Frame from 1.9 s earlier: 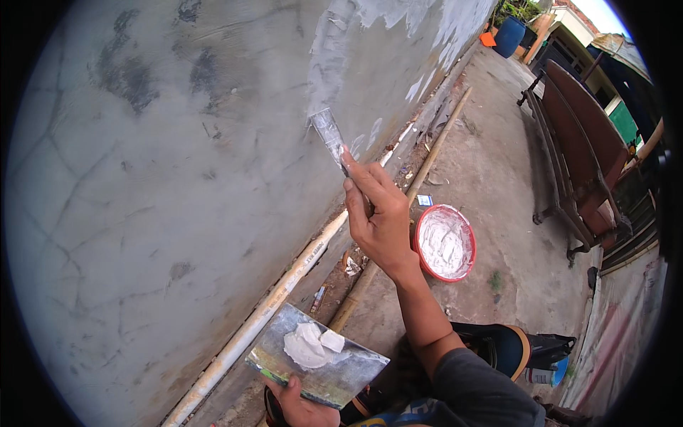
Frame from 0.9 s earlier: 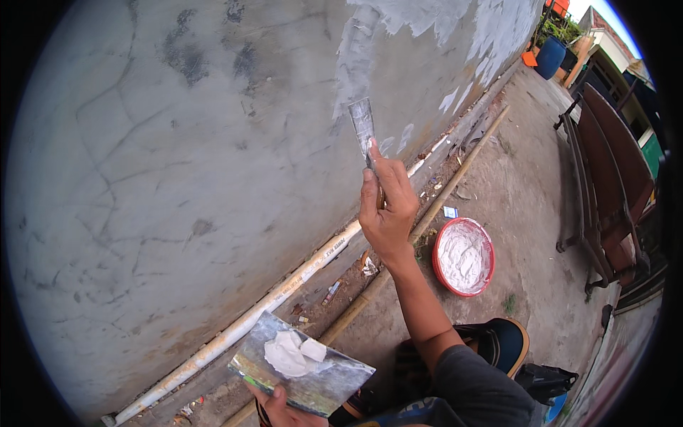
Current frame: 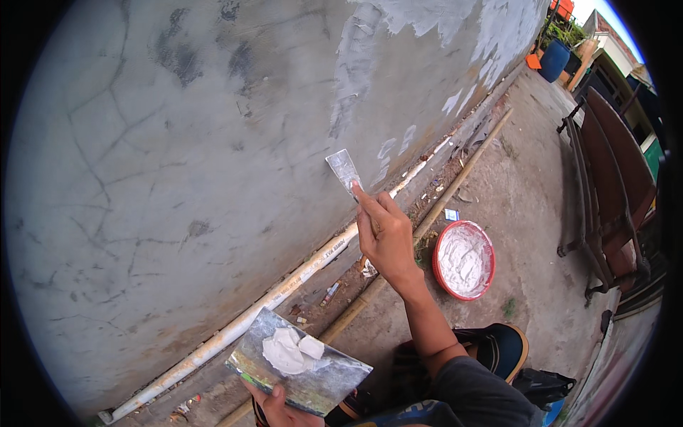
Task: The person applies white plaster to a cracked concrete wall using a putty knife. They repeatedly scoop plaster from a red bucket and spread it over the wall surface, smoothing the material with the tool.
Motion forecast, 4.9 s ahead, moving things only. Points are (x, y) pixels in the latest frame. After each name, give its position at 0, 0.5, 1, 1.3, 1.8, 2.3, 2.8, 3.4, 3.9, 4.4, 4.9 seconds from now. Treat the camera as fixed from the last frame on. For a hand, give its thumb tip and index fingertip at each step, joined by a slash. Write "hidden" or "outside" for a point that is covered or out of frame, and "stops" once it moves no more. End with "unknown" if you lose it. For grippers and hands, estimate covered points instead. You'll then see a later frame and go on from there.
putty knife with wooden handle: (353, 189) (362, 163) (365, 108) (357, 170) (365, 132) (385, 64) (383, 59) (356, 145) (372, 100) (409, 83) (395, 92)
left hand: (268, 384)/(275, 363) (279, 389)/(273, 372) (272, 383)/(276, 357) (272, 383)/(272, 354) (276, 381)/(270, 349) stops
right hand: (364, 211)/(356, 180) (373, 190)/(367, 159) (368, 146)/(368, 102) (364, 199)/(361, 162) (376, 158)/(367, 126) (395, 92)/(388, 57) (394, 89)/(388, 52) (359, 173)/(358, 141) (367, 122)/(372, 93) (412, 101)/(405, 81) (398, 123)/(394, 95)

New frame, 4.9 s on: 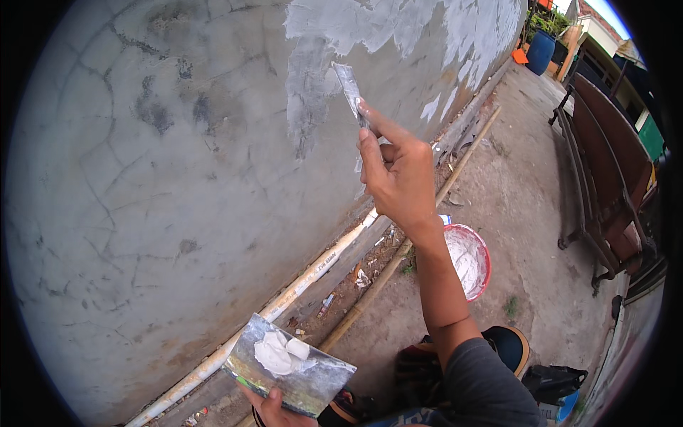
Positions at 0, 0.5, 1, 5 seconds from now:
putty knife with wooden handle: (360, 110) (351, 137) (350, 140) (366, 100)
right hand: (365, 140)/(360, 113) (356, 163)/(353, 131) (349, 164)/(349, 135) (368, 125)/(367, 91)

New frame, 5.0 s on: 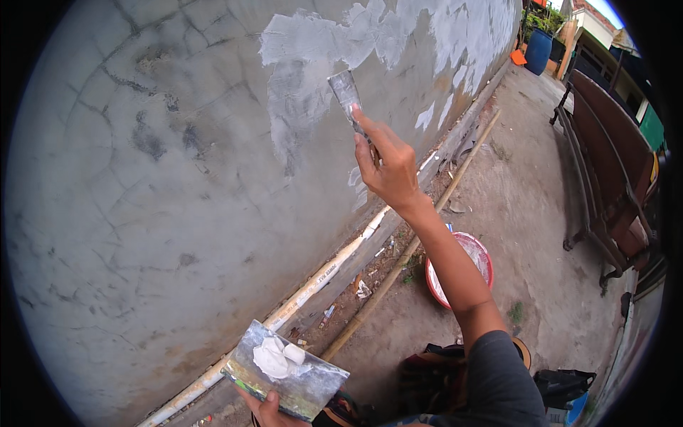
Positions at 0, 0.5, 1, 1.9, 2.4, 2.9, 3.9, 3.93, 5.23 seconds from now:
putty knife with wooden handle: (354, 113) (341, 133) (332, 141) (319, 104) (323, 99) (324, 116) (311, 326) (311, 330) (333, 310)
flat rectangular plaster board: hidden hidden hidden (285, 371) (285, 372) (285, 372) (274, 353) (274, 357) (275, 347)
right hand: (358, 137)/(354, 104) (349, 152)/(346, 119) (340, 163)/(335, 129) (324, 132)/(317, 97) (336, 131)/(326, 91) (332, 147)/(322, 109) (337, 323)/(300, 326) (336, 326)/(299, 329) (335, 306)/(345, 318)

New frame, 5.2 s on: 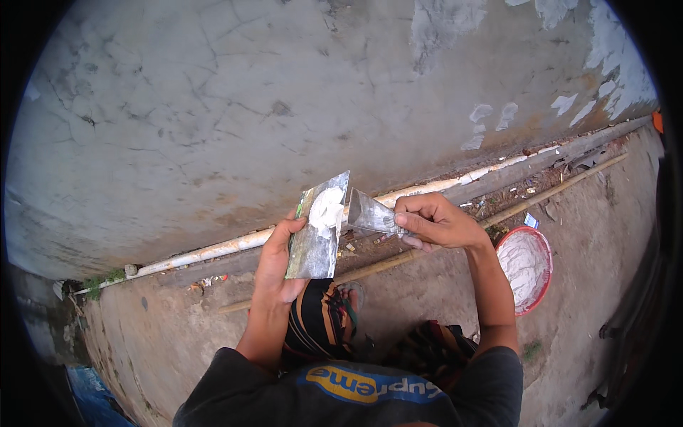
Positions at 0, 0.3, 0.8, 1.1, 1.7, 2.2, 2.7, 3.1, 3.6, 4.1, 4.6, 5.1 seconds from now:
putty knife with wooden handle: (393, 221) (392, 222) (392, 198) (382, 222) (396, 181) (416, 184) (470, 179) (476, 182) (464, 201) (474, 216) (513, 194) (485, 213)
flat rectangular plaster board: (318, 228) (315, 227) (316, 221) (317, 223) (312, 226) (323, 222) (378, 210) (401, 205) (410, 213) (428, 221) (423, 209) (426, 225)
left hand: (299, 218)/(318, 199) (296, 221)/(317, 200) (296, 213)/(310, 196) (298, 216)/(311, 195) (295, 216)/(311, 198) (301, 215)/(313, 191) (363, 197)/(365, 178) (387, 189)/(391, 173) (400, 195)/(408, 188) (419, 203)/(424, 205) (411, 193)/(414, 184) (418, 205)/(421, 203)
right hand: (397, 218)/(398, 236) (396, 217)/(396, 230) (410, 210)/(397, 193) (406, 228)/(387, 209) (420, 201)/(401, 179) (423, 192)/(417, 190) (498, 184)/(477, 173) (498, 191)/(484, 182) (483, 206)/(480, 203) (495, 210)/(494, 213) (527, 200)/(515, 196) (497, 213)/(497, 208)

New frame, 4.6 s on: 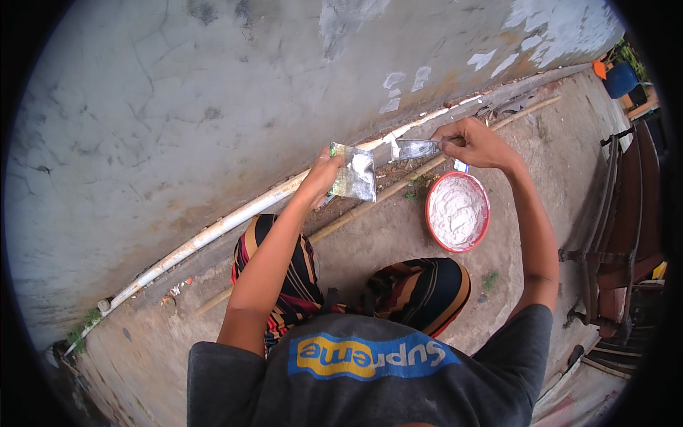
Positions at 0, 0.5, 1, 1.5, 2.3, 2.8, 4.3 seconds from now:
putty knife with wooden handle: (431, 147) (408, 167) (390, 177) (414, 178) (399, 205) (465, 67) outside
flat rectangular plaster board: (353, 172) (359, 185) (358, 186) (359, 187) (359, 184) (369, 163) (411, 163)
left hand: (340, 160)/(341, 150) (348, 169)/(351, 166) (351, 171)/(347, 162) (353, 172)/(343, 160) (356, 169)/(351, 158) (363, 152)/(354, 139) (406, 150)/(408, 154)
right hand: (444, 151)/(433, 149) (419, 166)/(419, 161) (403, 172)/(413, 178) (426, 172)/(438, 181) (415, 197)/(423, 201) (474, 73)/(455, 55) (339, 10)/outside

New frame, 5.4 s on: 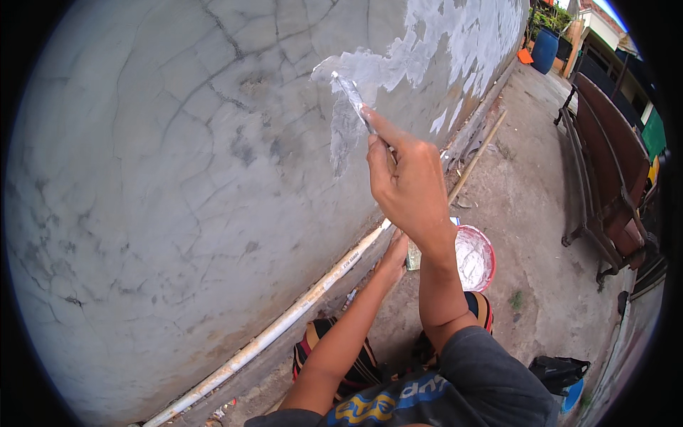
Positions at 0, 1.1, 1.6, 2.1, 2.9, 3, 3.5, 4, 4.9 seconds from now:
putty knife with wooden handle: (366, 117) (378, 96) (373, 92) (344, 95) (343, 107) (326, 138) (308, 119) (348, 94) (340, 96)
flat rectangular plaster board: (414, 254) (424, 240) (419, 241) (411, 255) (414, 242) (410, 256) (423, 233) (420, 240) (416, 239)
right hand: (373, 141)/(365, 109) (380, 108)/(374, 90) (375, 107)/(372, 85) (347, 121)/(342, 81) (339, 120)/(337, 90) (325, 148)/(323, 116) (303, 144)/(305, 109) (346, 101)/(346, 76) (334, 116)/(333, 80)

